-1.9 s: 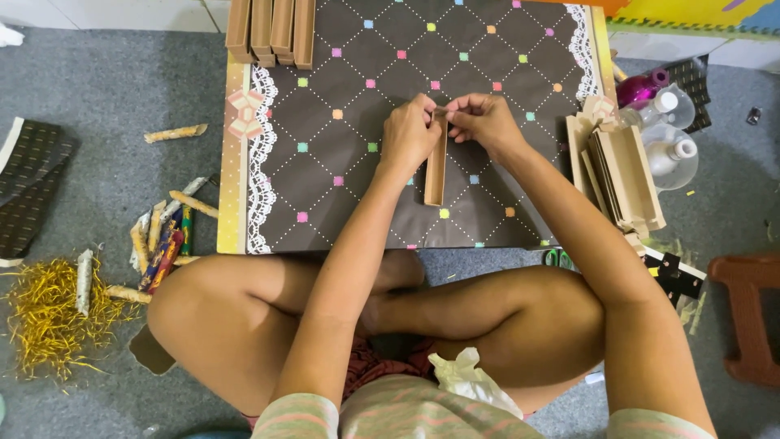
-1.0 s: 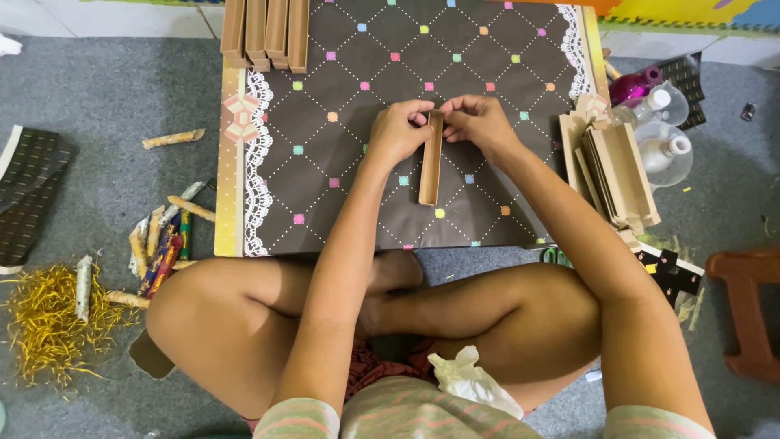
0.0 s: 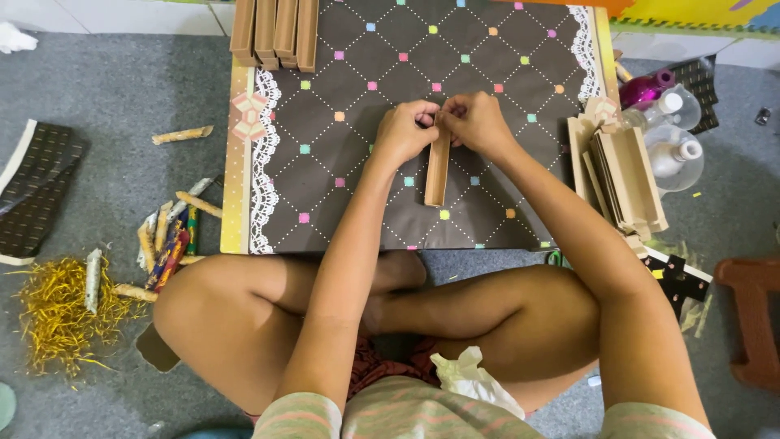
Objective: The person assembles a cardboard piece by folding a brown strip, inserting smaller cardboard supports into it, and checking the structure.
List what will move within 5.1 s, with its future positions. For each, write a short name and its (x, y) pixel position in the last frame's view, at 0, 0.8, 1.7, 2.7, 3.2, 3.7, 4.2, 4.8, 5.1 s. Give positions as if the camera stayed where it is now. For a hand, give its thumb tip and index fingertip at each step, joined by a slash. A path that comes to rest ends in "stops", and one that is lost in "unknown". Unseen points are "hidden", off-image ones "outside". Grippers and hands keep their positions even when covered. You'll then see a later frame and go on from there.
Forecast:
narrow brown cardboard tray: (438, 160) (437, 162) (449, 128) (449, 122) (445, 118) stops
left hand: (440, 134)/(438, 111) (438, 132)/(441, 113) (427, 132)/(434, 104) (402, 129)/(405, 117) (399, 127)/(403, 113) (395, 125)/(402, 105) (396, 124)/(402, 101) (396, 124)/(401, 102) (401, 122)/(405, 118)
right hand: (441, 116)/(442, 119) (446, 120)/(444, 116) (444, 142)/(449, 115) (477, 145)/(491, 120) (483, 139)/(491, 119) (484, 137)/(496, 115) (484, 130)/(500, 115) (484, 133)/(496, 116) (484, 133)/(486, 125)

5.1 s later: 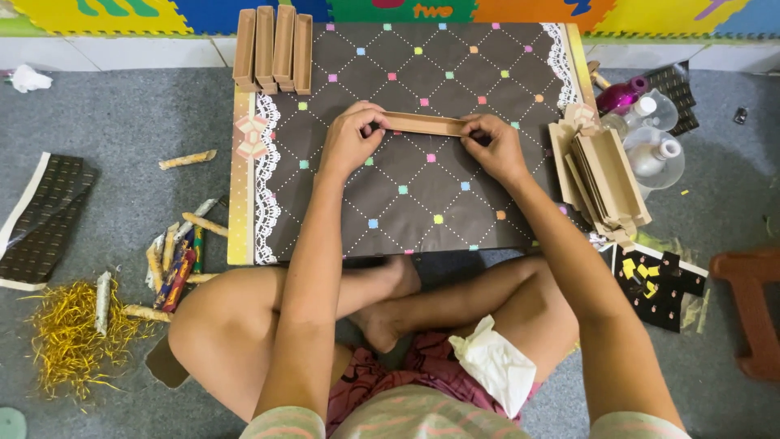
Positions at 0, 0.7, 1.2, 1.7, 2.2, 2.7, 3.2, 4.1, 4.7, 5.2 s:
narrow brown cardboard tray: (424, 124) (425, 125) (427, 126) (429, 124) (428, 127) (423, 126) (418, 129) (417, 139) (412, 138) (393, 126)
left hand: (382, 133)/(385, 129) (385, 138)/(385, 107) (384, 140)/(388, 111) (387, 137)/(390, 111) (385, 139)/(387, 126) (384, 138)/(386, 114) (383, 144)/(381, 121) (404, 156)/(405, 133) (405, 151)/(397, 139) (379, 138)/(378, 133)
right hand: (462, 140)/(463, 133) (460, 139)/(462, 127) (461, 142)/(465, 128) (464, 138)/(467, 126) (463, 140)/(467, 128) (460, 142)/(464, 129) (454, 141)/(460, 124) (452, 137)/(461, 117) (397, 122)/(415, 119) (391, 139)/(390, 120)

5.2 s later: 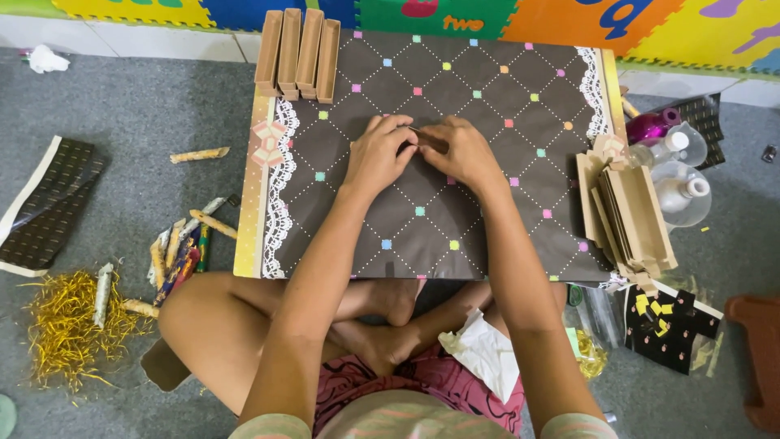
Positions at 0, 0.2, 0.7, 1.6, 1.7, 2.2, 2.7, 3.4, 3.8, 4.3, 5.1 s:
narrow brown cardboard tray: (427, 139) (420, 139) (418, 134) (417, 136) (415, 136) (414, 137) (409, 133) (418, 136) (423, 128) stops
left hand: (411, 150)/(411, 144) (406, 149)/(404, 147) (404, 144)/(405, 143) (406, 148)/(409, 143) (404, 144)/(407, 141) (406, 146)/(409, 143) (405, 144)/(408, 141) (407, 148)/(410, 122) (386, 145)/(387, 109) (380, 136)/(386, 111) (380, 132)/(387, 127)
right hand: (423, 152)/(424, 132) (427, 152)/(430, 130) (428, 150)/(428, 143) (422, 150)/(424, 145) (423, 150)/(426, 144) (429, 150)/(432, 140) (443, 148)/(446, 125) (442, 147)/(445, 140) (459, 140)/(463, 122) (459, 148)/(460, 124) (454, 150)/(456, 127)

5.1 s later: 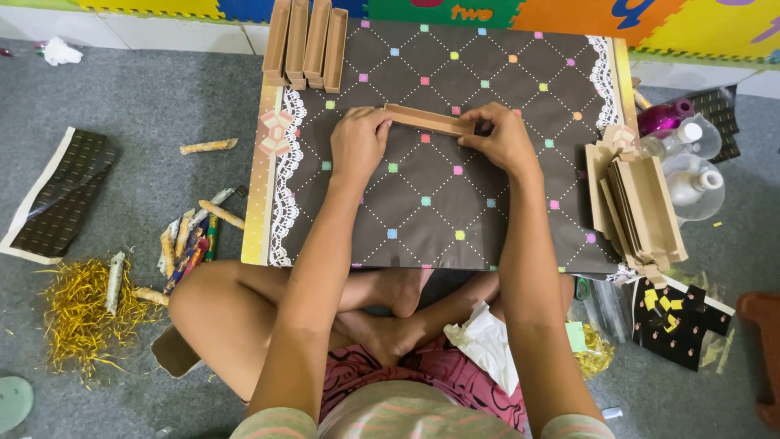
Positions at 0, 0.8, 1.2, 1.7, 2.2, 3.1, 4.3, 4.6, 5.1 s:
narrow brown cardboard tray: (429, 121) (433, 134) (427, 144) (423, 138) (428, 131) (417, 131) (432, 170) stops
left hand: (386, 125)/(394, 120) (407, 141)/(408, 138) (408, 138)/(408, 137) (406, 137)/(406, 135) (402, 140)/(407, 123) (408, 140)/(411, 136) (424, 141)/(426, 126) stops
right hand: (460, 143)/(463, 120) (447, 140)/(448, 133) (439, 143)/(442, 137) (433, 153)/(441, 140) (447, 148)/(452, 120) (452, 146)/(453, 118) (435, 135)/(437, 116) (438, 131)/(437, 126) (443, 132)/(440, 132)

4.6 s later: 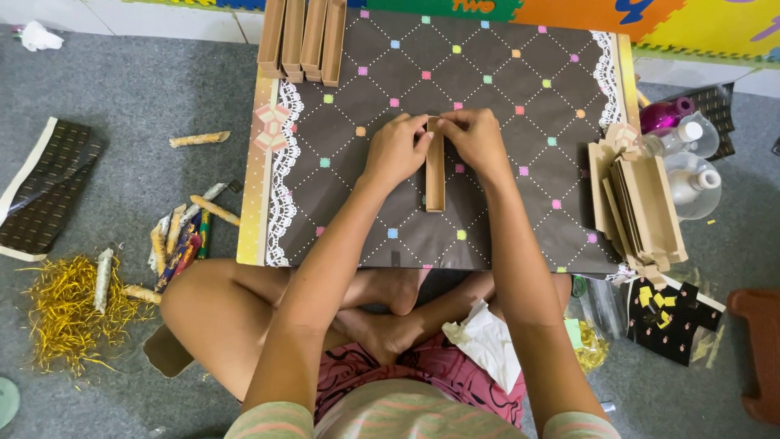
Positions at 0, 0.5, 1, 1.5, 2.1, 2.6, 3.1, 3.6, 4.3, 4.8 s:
narrow brown cardboard tray: (435, 166) (437, 166) (453, 139) (463, 137) (442, 114) (439, 116) (439, 118) (440, 115) (446, 159) (440, 164)
left hand: (428, 138)/(429, 120) (428, 137)/(429, 121) (421, 132)/(423, 129) (420, 141)/(423, 121) (400, 128)/(406, 123) (397, 127)/(401, 122) (395, 127)/(399, 122) (395, 127)/(400, 120) (449, 158)/(451, 142) (441, 149)/(440, 130)
right hand: (440, 126)/(438, 120) (445, 126)/(442, 126) (434, 148)/(438, 127) (432, 144)/(434, 124) (469, 130)/(470, 115) (473, 134)/(482, 110) (477, 136)/(484, 112) (476, 124)/(490, 109) (472, 135)/(460, 114) (460, 135)/(452, 106)

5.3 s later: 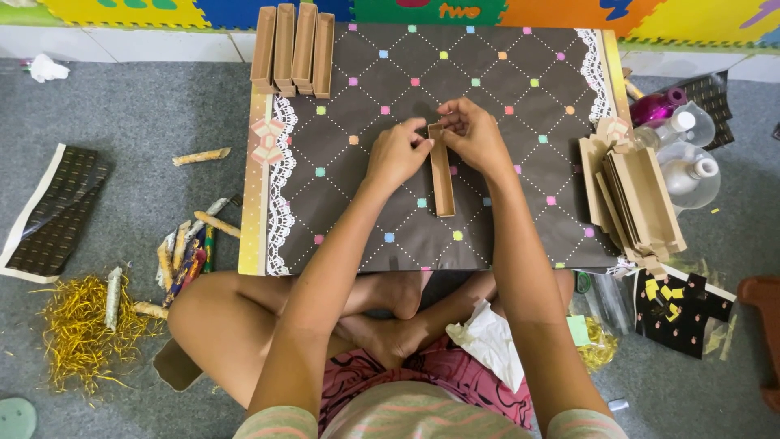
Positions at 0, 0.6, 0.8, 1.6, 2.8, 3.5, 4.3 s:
narrow brown cardboard tray: (441, 171) (449, 174) (451, 175) (465, 144) (428, 122) (432, 118) (433, 126)
left hand: (429, 143)/(426, 125) (427, 143)/(425, 132) (424, 140)/(424, 134) (419, 146)/(423, 142) (397, 132)/(401, 127) (394, 131)/(396, 126) (400, 135)/(403, 130)
right hand: (445, 136)/(439, 112) (439, 135)/(436, 128) (426, 159)/(431, 135) (433, 150)/(433, 145) (442, 136)/(451, 131) (464, 130)/(471, 124) (463, 126)/(465, 118)

